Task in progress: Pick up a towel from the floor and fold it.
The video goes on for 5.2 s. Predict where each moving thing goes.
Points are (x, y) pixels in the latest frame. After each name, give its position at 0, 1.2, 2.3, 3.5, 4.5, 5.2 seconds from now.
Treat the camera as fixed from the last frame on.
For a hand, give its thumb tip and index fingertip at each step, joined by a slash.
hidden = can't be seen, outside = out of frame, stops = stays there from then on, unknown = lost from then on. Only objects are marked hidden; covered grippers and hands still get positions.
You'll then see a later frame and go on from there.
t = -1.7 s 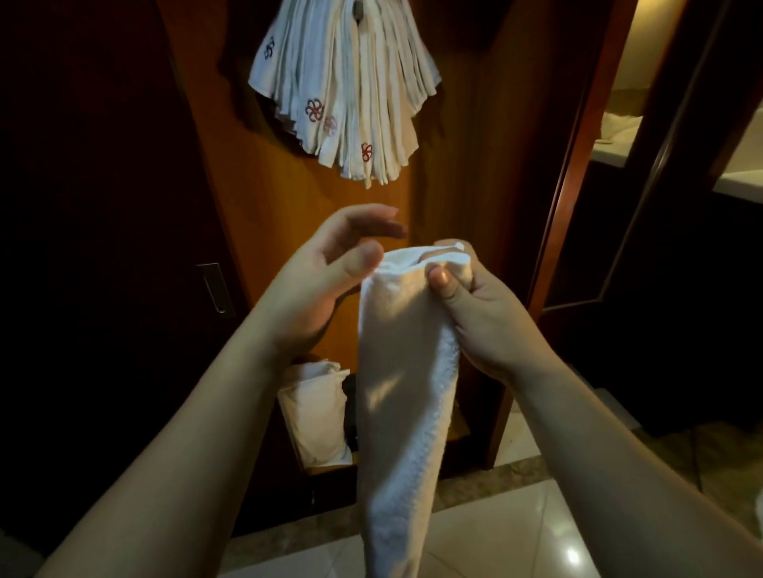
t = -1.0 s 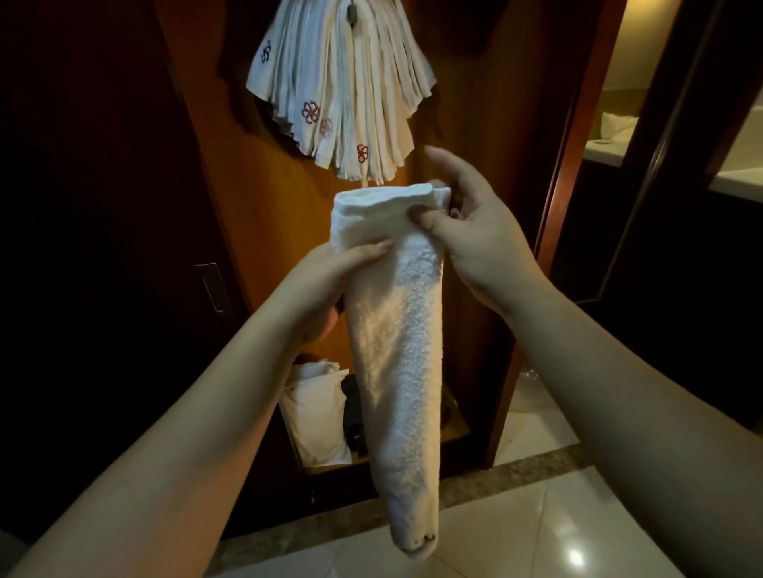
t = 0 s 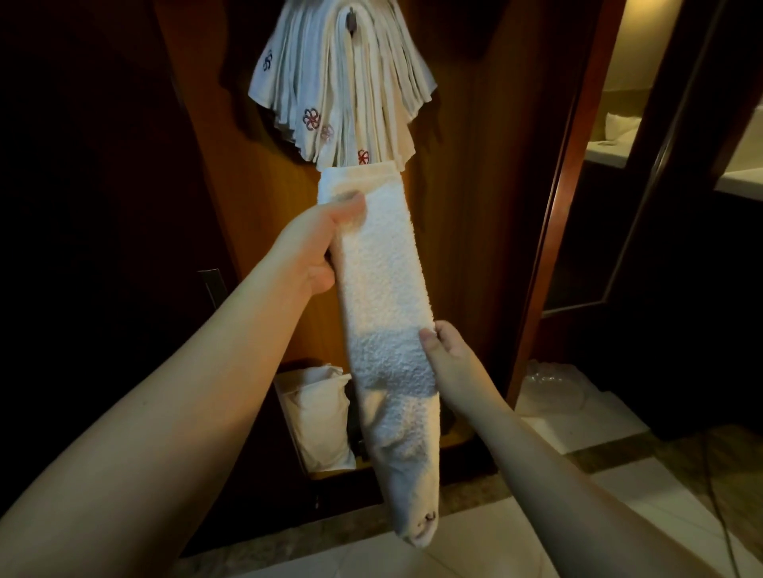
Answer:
white towel with purple flower: (387, 352) (414, 405) (429, 201) (445, 216) (443, 253) (416, 197)
left hand: (368, 205)/(363, 205) (366, 295)/(361, 305) (422, 275)/(385, 233) (270, 276)/(269, 254) (256, 281)/(266, 305) (363, 372)/(349, 352)
right hand: (419, 327)/(413, 334) (453, 380)/(404, 366) (413, 170)/(423, 190) (540, 161)/(544, 162) (547, 210)/(534, 205) (447, 129)/(440, 151)

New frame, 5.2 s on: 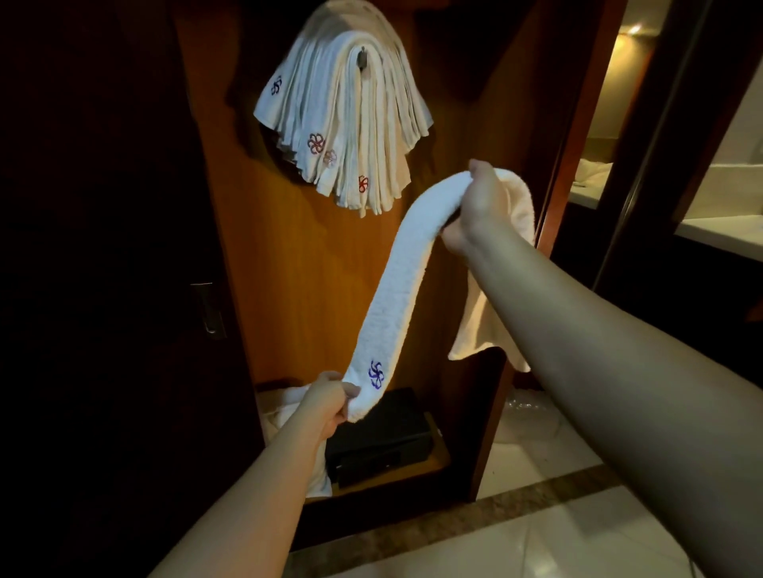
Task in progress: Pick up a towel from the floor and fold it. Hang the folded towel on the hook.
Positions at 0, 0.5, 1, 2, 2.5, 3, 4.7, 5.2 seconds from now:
white towel with purple flower: (423, 226) (371, 203) (394, 153) (334, 2) (360, 12) (358, 24) (320, 80) (320, 80)
left hand: (359, 395)/(344, 374) (415, 260)/(406, 253) (321, 224)/(360, 229) (285, 10)/(300, 27) (313, 7)/(314, 11) (312, 31)/(315, 38) unknown
right hand: (459, 167)/(451, 187) (385, 120)/(378, 149) (426, 98)/(428, 126) outside/(421, 29) (403, 1)/(418, 30) (397, 22)/(403, 42) (404, 214)/(404, 226) (494, 381)/(498, 380)

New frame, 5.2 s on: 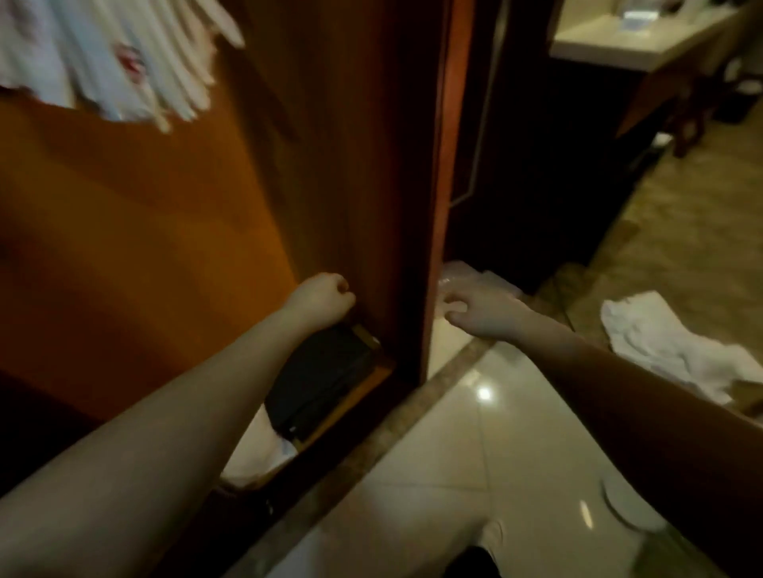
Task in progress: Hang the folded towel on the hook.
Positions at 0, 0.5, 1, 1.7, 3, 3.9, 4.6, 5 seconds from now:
white towel with red flower: hidden (669, 349) (669, 349) (669, 349) (677, 340) (683, 258) (666, 206) (645, 236)
left hand: (351, 290)/(346, 283) (526, 304)/(516, 300) (600, 286)/(594, 289) (649, 266)/(644, 270) (681, 337)/(672, 346) (685, 241)/(687, 242) (663, 179)/(668, 183) (658, 175)/(652, 171)
right hand: (444, 313)/(445, 304) (594, 344)/(591, 340) (670, 331)/(667, 334) (705, 314)/(709, 320) (673, 343)/(674, 343) (710, 266)/(712, 269) (710, 142)/(697, 151) (668, 129)/(654, 132)

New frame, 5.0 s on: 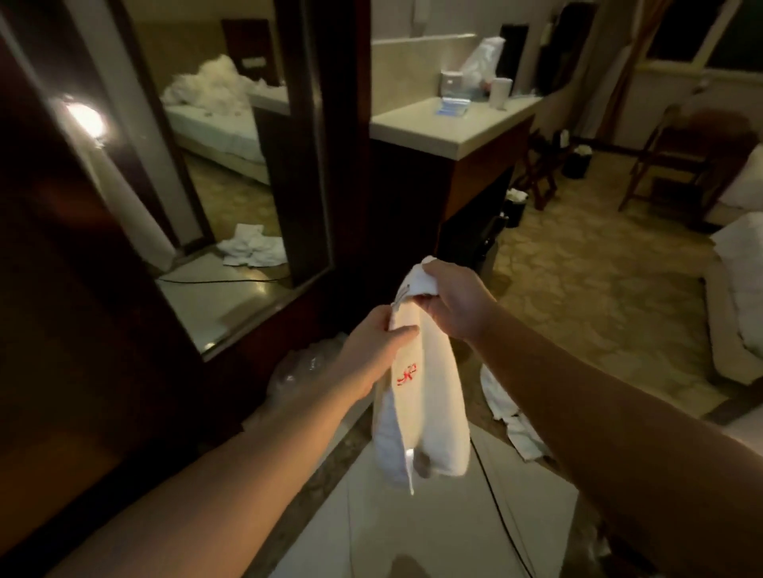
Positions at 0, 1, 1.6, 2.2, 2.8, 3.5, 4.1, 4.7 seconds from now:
white towel with red flower: (423, 393) outside hidden hidden hidden hidden hidden hidden

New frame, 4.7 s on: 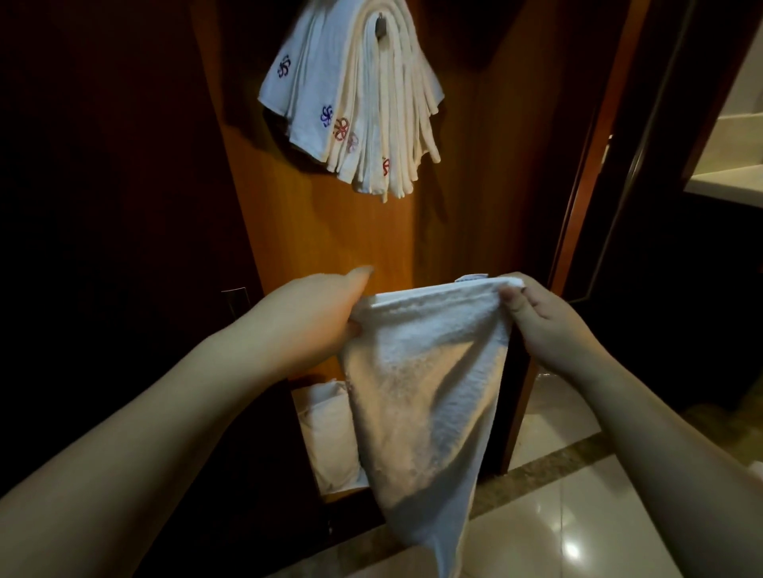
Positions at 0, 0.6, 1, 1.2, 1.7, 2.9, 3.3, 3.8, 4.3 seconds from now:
white towel with red flower: (427, 399) (423, 411) (406, 408) (412, 407) (417, 404) (416, 461) (416, 474) (422, 460) (433, 415)
left hand: (361, 315)/(368, 282) (352, 290)/(338, 291) (347, 288)/(345, 277) (346, 276)/(343, 281) (371, 275)/(374, 275) (374, 367)/(389, 380) (413, 384)/(422, 387) unknown
right hand: (506, 275)/(479, 280) (508, 262)/(475, 266) (529, 266)/(489, 268) (525, 257)/(485, 260) (528, 248)/(494, 257) (447, 378)/(438, 360) (424, 382)/(412, 370) (424, 364)/(423, 344) (441, 315)/(429, 311)

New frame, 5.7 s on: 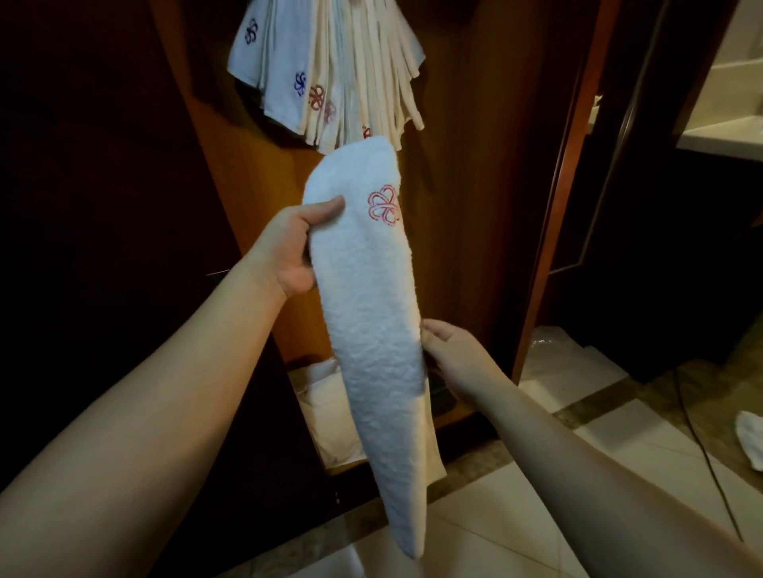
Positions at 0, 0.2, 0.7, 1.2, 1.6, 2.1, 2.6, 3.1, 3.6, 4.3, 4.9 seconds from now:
white towel with red flower: (376, 334) (387, 329) (392, 340) (419, 362) (430, 358) (432, 244) (427, 173) (440, 223) (426, 229) (426, 229) (425, 219)
left hand: (348, 207)/(356, 210) (344, 198)/(351, 202) (352, 187)/(345, 193) (361, 204)/(346, 209) (368, 246)/(375, 253) (372, 251)/(389, 271) (421, 285)/(392, 245) (293, 305)/(291, 292) (276, 300)/(271, 274) (255, 285)/(256, 277) (303, 338)/(291, 326)
right hand: (412, 325)/(395, 331) (427, 302)/(411, 316) (420, 334)/(411, 332) (438, 400)/(413, 382) (455, 350)/(415, 336) (437, 215)/(431, 210) (435, 136)/(439, 143) (502, 155)/(511, 164) (515, 182)/(517, 177) (529, 186)/(518, 176) (519, 154)/(503, 153)

